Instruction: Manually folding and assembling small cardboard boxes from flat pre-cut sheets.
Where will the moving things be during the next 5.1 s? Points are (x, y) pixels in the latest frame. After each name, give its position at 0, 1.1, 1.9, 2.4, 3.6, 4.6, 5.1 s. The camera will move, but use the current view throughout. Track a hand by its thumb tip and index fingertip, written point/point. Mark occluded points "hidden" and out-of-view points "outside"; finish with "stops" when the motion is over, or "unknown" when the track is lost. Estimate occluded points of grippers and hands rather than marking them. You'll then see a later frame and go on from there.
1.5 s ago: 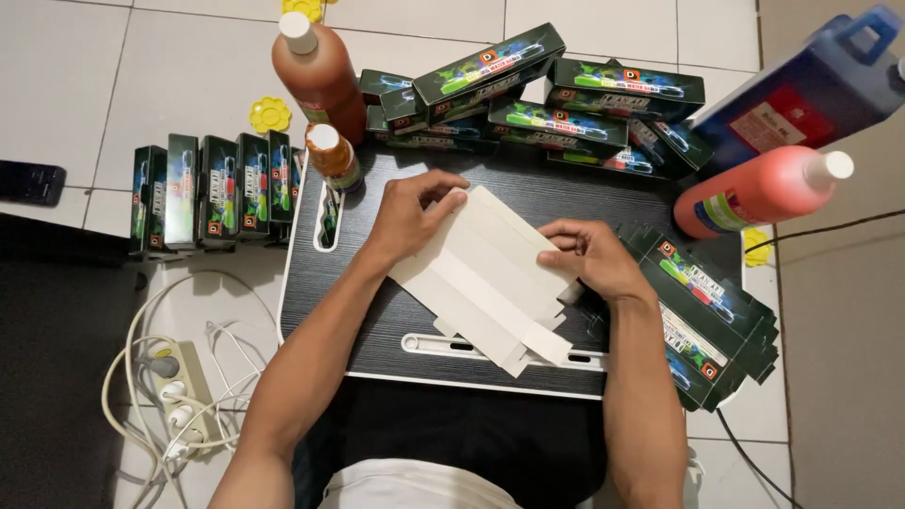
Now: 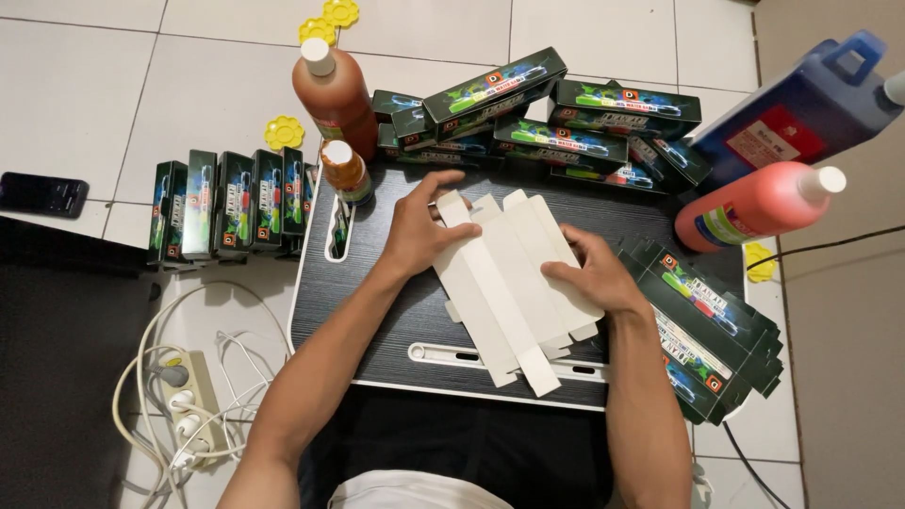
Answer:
dark green printed cardboard box blank with white inside: (512, 287) (520, 264) (519, 268) (506, 270) (509, 310) (488, 322) (488, 327)
left hand: (478, 234)/(458, 173) (477, 240)/(486, 172) (507, 249)/(494, 191) (501, 266)/(500, 231) (479, 220)/(486, 224) (489, 227)/(491, 238) (496, 230)/(496, 240)
right hand: (538, 268)/(541, 249) (529, 246)/(549, 244) (534, 215)/(530, 211) (532, 233)/(515, 249) (524, 215)/(530, 195) (506, 234)/(507, 230) (506, 231)/(502, 232)

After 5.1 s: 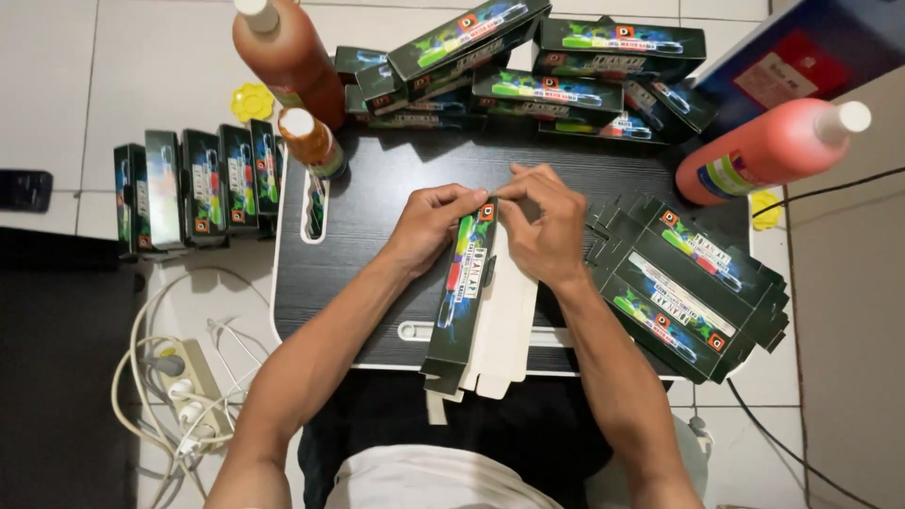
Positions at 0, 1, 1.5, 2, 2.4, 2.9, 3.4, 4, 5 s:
dark green printed cardboard box blank with white inside: (478, 300) (468, 294) (455, 225) (434, 170) (501, 238) (490, 252) (485, 257) (481, 262) (477, 266)
left hand: (483, 195)/(484, 205) (478, 195)/(480, 199) (455, 227)/(490, 180) (471, 206)/(460, 171) (492, 240)/(501, 241) (462, 200)/(472, 156) (440, 183)/(458, 176) (450, 176)/(463, 191) (463, 189)/(469, 195)
right hand: (493, 197)/(488, 197) (500, 202)/(495, 197) (523, 189)/(524, 177) (496, 218)/(506, 192) (509, 182)/(513, 151) (504, 193)/(501, 173) (505, 194)/(490, 181) (492, 199)/(478, 190) (489, 206)/(471, 210)

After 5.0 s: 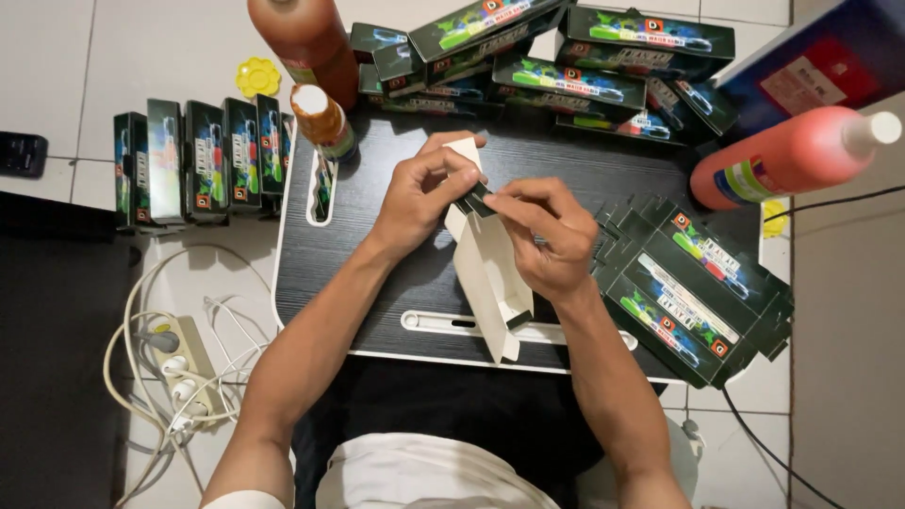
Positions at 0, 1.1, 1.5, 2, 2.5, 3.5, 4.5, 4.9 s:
dark green printed cardboard box blank with white inside: (488, 257) (484, 262) (483, 264) (490, 270) (485, 271) (487, 261) (525, 162) (510, 172)
left hand: (477, 178)/(482, 184) (494, 181)/(504, 161) (496, 173)/(507, 163) (493, 175)/(506, 175) (491, 176)/(504, 178) (489, 181)/(501, 188) (459, 161)/(448, 134) (444, 175)/(448, 157)
right hand: (504, 196)/(486, 199) (519, 181)/(506, 168) (523, 181)/(511, 170) (525, 175)/(520, 175) (523, 180)/(537, 156) (505, 190)/(517, 187) (591, 177)/(593, 174) (582, 183)/(583, 174)

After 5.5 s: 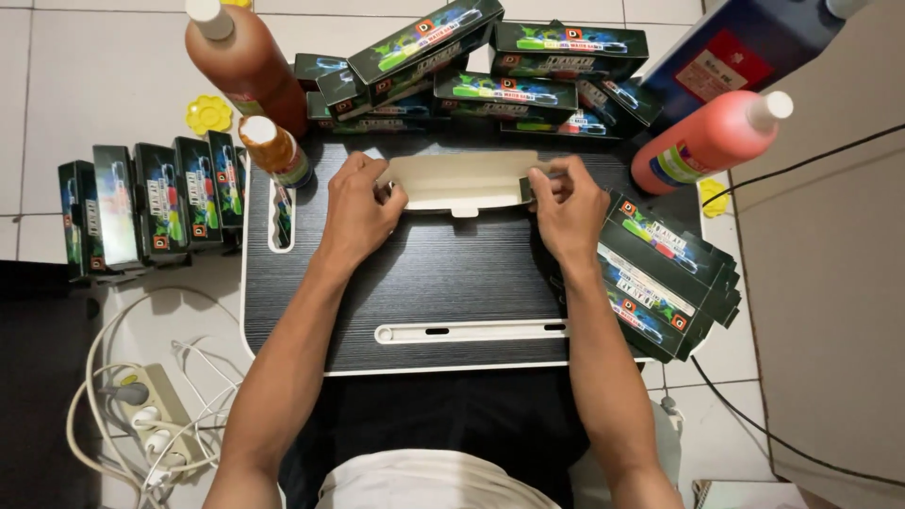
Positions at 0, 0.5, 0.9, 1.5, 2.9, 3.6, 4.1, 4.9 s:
dark green printed cardboard box blank with white inside: (461, 184) (473, 184) (473, 194) (468, 184) (471, 193) (470, 198) (466, 199) (61, 214)
left hand: (395, 191)/(391, 174) (415, 196)/(409, 175) (419, 183)/(405, 187) (420, 183)/(401, 167) (421, 198)/(415, 176) (416, 210)/(413, 185) (423, 223)/(416, 190) (53, 216)/(17, 225)
right hand: (535, 173)/(544, 169) (524, 182)/(539, 181) (530, 178)/(541, 173) (525, 178)/(537, 165) (527, 193)/(527, 178) (522, 205)/(527, 191) (520, 208)/(528, 191) (507, 189)/(510, 192)

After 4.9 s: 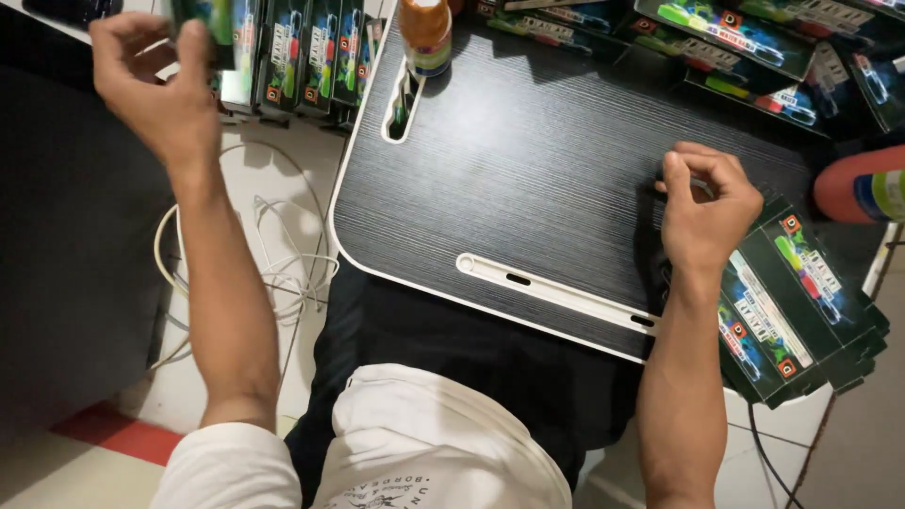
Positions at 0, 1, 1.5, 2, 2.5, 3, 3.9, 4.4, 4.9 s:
dark green printed cardboard box blank with white inside: (785, 300) (785, 300) (785, 300) (785, 300) (803, 301) (810, 297) outside (601, 207) (567, 171)
left hand: (195, 27)/(161, 26) (485, 193)/(480, 146) (616, 184)/(616, 170) (615, 183)/(610, 174) (613, 183)/(609, 179) (613, 186)/(611, 179) (633, 193)/(628, 184) (576, 155)/(593, 135) (599, 210)/(592, 183)
right hand: (671, 157)/(672, 162) (657, 172)/(658, 171) (650, 175)/(658, 175) (693, 328)/(764, 279) (718, 341)/(751, 315) (763, 335)/(772, 318) outside (714, 243)/(793, 211) (668, 205)/(670, 190)

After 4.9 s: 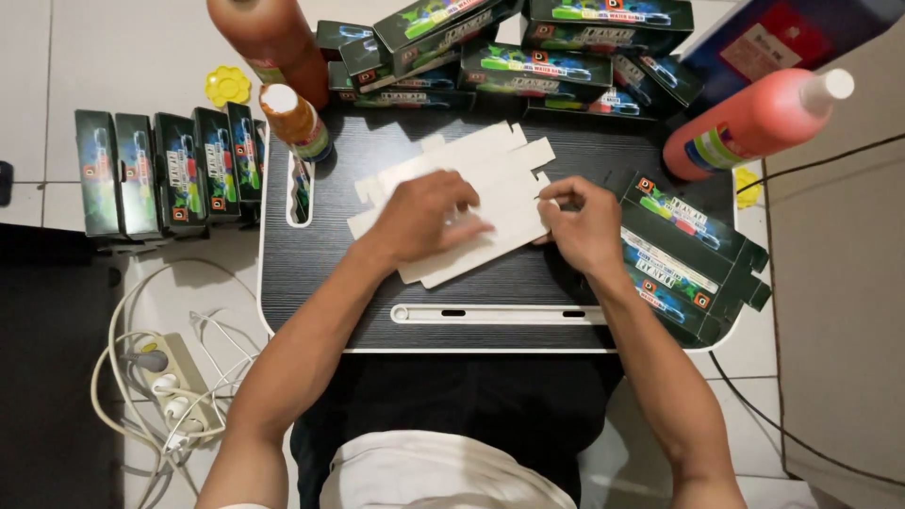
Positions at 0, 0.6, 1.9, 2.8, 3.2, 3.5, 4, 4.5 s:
dark green printed cardboard box blank with white inside: (455, 201) (446, 192) (440, 184) (437, 193) stops
left hand: (485, 225)/(473, 205) (489, 253)/(470, 236) (492, 237)/(449, 218) (487, 239)/(447, 213) (502, 229)/(462, 203) (500, 232)/(460, 201) (447, 266)/(407, 233) (426, 286)/(389, 241)
right hand: (543, 204)/(541, 191) (522, 252)/(519, 217) (489, 227)/(514, 205) (519, 215)/(540, 191) stops

